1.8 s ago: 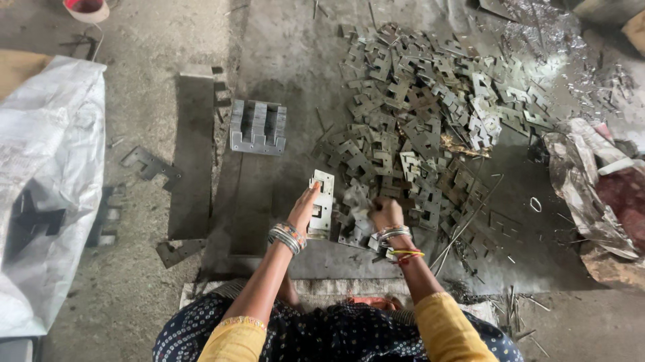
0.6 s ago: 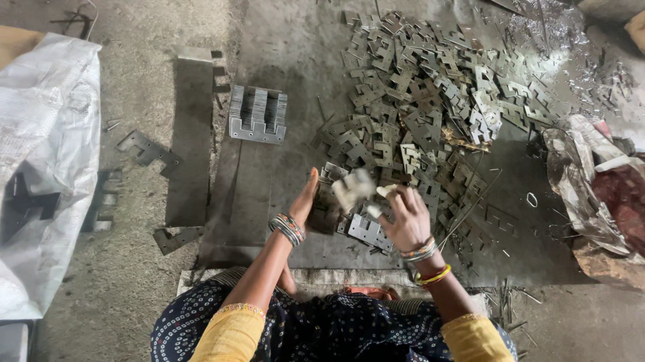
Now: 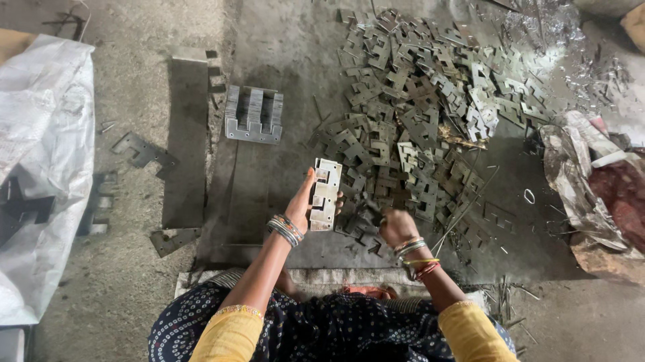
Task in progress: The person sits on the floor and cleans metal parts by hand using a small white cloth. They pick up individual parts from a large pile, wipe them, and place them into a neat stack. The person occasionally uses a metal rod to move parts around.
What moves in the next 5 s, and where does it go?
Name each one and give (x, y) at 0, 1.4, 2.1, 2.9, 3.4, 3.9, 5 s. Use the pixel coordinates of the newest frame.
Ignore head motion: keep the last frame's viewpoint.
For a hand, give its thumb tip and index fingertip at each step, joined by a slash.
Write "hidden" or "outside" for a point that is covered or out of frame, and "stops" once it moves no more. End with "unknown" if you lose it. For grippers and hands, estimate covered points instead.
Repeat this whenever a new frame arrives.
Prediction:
left hand: (310, 172)/(332, 179) (294, 168)/(327, 184) (296, 163)/(326, 177) (304, 171)/(314, 173) (318, 180)/(321, 183) (302, 173)/(319, 181) (297, 169)/(316, 174)
right hand: (387, 222)/(382, 216) (363, 200)/(351, 195) (397, 223)/(395, 196) (363, 216)/(362, 197) (352, 220)/(358, 193) (374, 198)/(374, 189) (340, 215)/(344, 200)

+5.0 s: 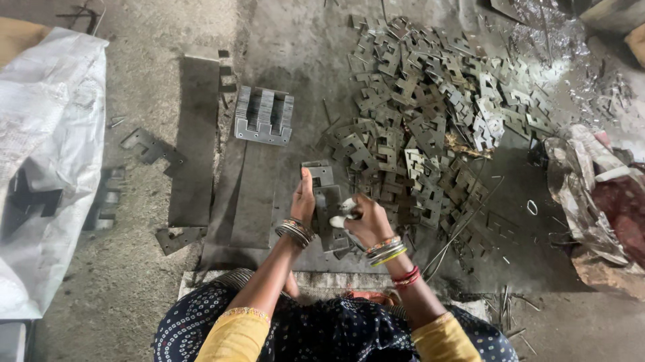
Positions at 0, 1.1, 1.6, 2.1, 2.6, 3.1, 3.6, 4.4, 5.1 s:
bundle of E-shaped metal plates: (321, 196) (312, 194) (313, 196) (319, 202) (327, 208) (336, 214) (331, 207) (352, 211) (327, 215)
left hand: (303, 172)/(321, 178) (284, 168)/(321, 178) (286, 167)/(317, 178) (299, 171)/(323, 184) (316, 176)/(334, 190) (341, 208)/(338, 208) (325, 178)/(337, 189) (354, 206)/(346, 207) (305, 176)/(309, 175)
right hand: (345, 220)/(349, 205) (340, 243)/(345, 229) (385, 243)/(385, 244) (390, 236)/(391, 233) (377, 221)/(381, 212) (361, 236)/(365, 217) (336, 243)/(353, 229) (340, 229)/(367, 199) (334, 229)/(341, 207)

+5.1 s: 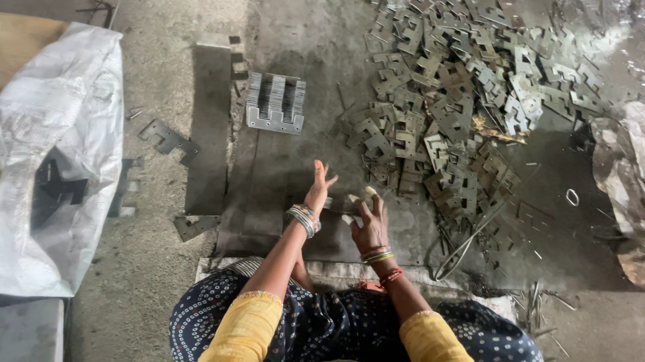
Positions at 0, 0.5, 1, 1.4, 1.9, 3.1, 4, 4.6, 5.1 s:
bundle of E-shaped metal plates: (341, 205) (276, 185) (266, 116) hidden hidden hidden hidden hidden hidden
left hand: (318, 165)/(323, 163) (334, 161)/(331, 153) (321, 151)/(318, 141) (348, 177)/(341, 171) (384, 197)/(374, 189) (501, 236)/(489, 227) (377, 167)/(400, 179) (350, 216)/(357, 222) (361, 202)/(366, 208)
right hand: (347, 220)/(354, 197) (304, 189)/(304, 173) (282, 148)/(285, 112) (474, 285)/(502, 260) outside outside (531, 361)/(538, 338) (458, 201)/(459, 192) (437, 199)/(441, 191)

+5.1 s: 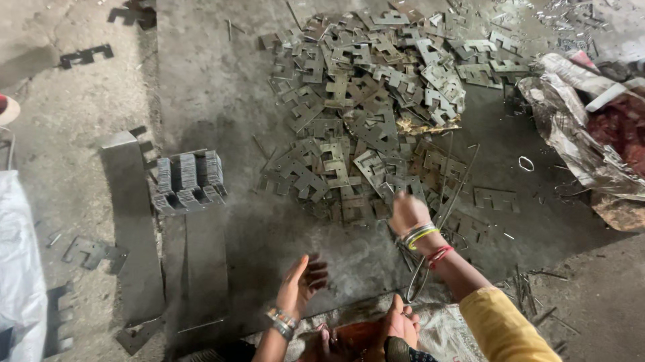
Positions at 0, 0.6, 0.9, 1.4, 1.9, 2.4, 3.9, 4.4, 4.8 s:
bundle of E-shaped metal plates: hidden (319, 254) (312, 261) (312, 263) (299, 270) (291, 275) (298, 273) (289, 281) (295, 274)
left hand: (303, 258)/(316, 258) (296, 234)/(311, 235) (292, 241)/(315, 243) (289, 246)/(311, 247) (288, 253)/(298, 255) (288, 261)/(287, 252) (273, 263)/(279, 257) (281, 268)/(282, 263) (279, 268)/(290, 260)
right hand: (392, 218)/(395, 207) (385, 197)/(396, 177) (366, 215)/(379, 201) (368, 189)/(384, 174) (365, 221)/(364, 218) (389, 242)/(387, 215) (339, 250)/(338, 239) (366, 205)/(380, 187) (340, 259)/(331, 246)

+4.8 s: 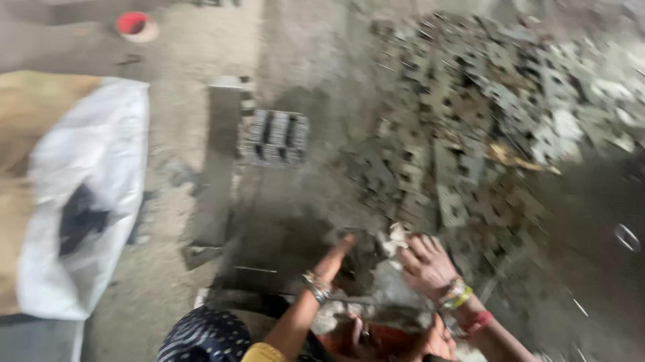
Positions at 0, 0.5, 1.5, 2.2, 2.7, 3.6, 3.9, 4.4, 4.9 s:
bundle of E-shaped metal plates: (361, 256) (358, 234) (378, 252) (363, 251) (360, 250) (363, 250) (360, 251) (362, 252) (352, 255)
left hand: (350, 245)/(358, 242) (359, 246)/(351, 235) (359, 260)/(373, 241) (356, 244)/(354, 242) (351, 236)/(347, 236) (354, 242)/(352, 239) (348, 234)/(346, 235) (352, 246)/(354, 242) (346, 226)/(343, 231)
right hand: (413, 259)/(409, 244) (371, 214)/(374, 187) (376, 269)/(388, 239) (377, 263)/(374, 238) (376, 261)/(375, 241) (380, 262)/(375, 243) (381, 262)/(374, 241) stops

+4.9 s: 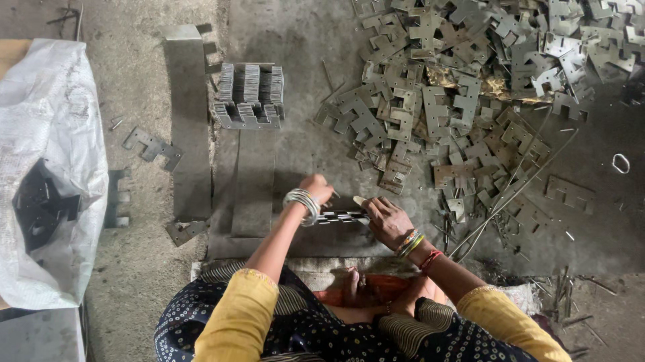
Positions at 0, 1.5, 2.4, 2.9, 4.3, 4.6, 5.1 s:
bundle of E-shaped metal plates: (340, 216) (310, 194) (244, 122) (280, 115) stops
looped metal rod: (510, 197) (510, 197) (510, 197) (510, 197) (574, 171) (491, 166) (601, 251)
left hand: (331, 186)/(329, 191) (329, 199)/(323, 191) (259, 140)/(210, 95) (295, 167)/(258, 127) (360, 220)/(360, 208) (362, 221)/(362, 209) (355, 222)/(355, 209)
right hand: (371, 222)/(359, 197) (363, 222)/(380, 193) (375, 231)/(377, 203) (468, 205)/(491, 189) (495, 237)/(508, 227) (446, 261)/(460, 242) (540, 286)/(551, 282)

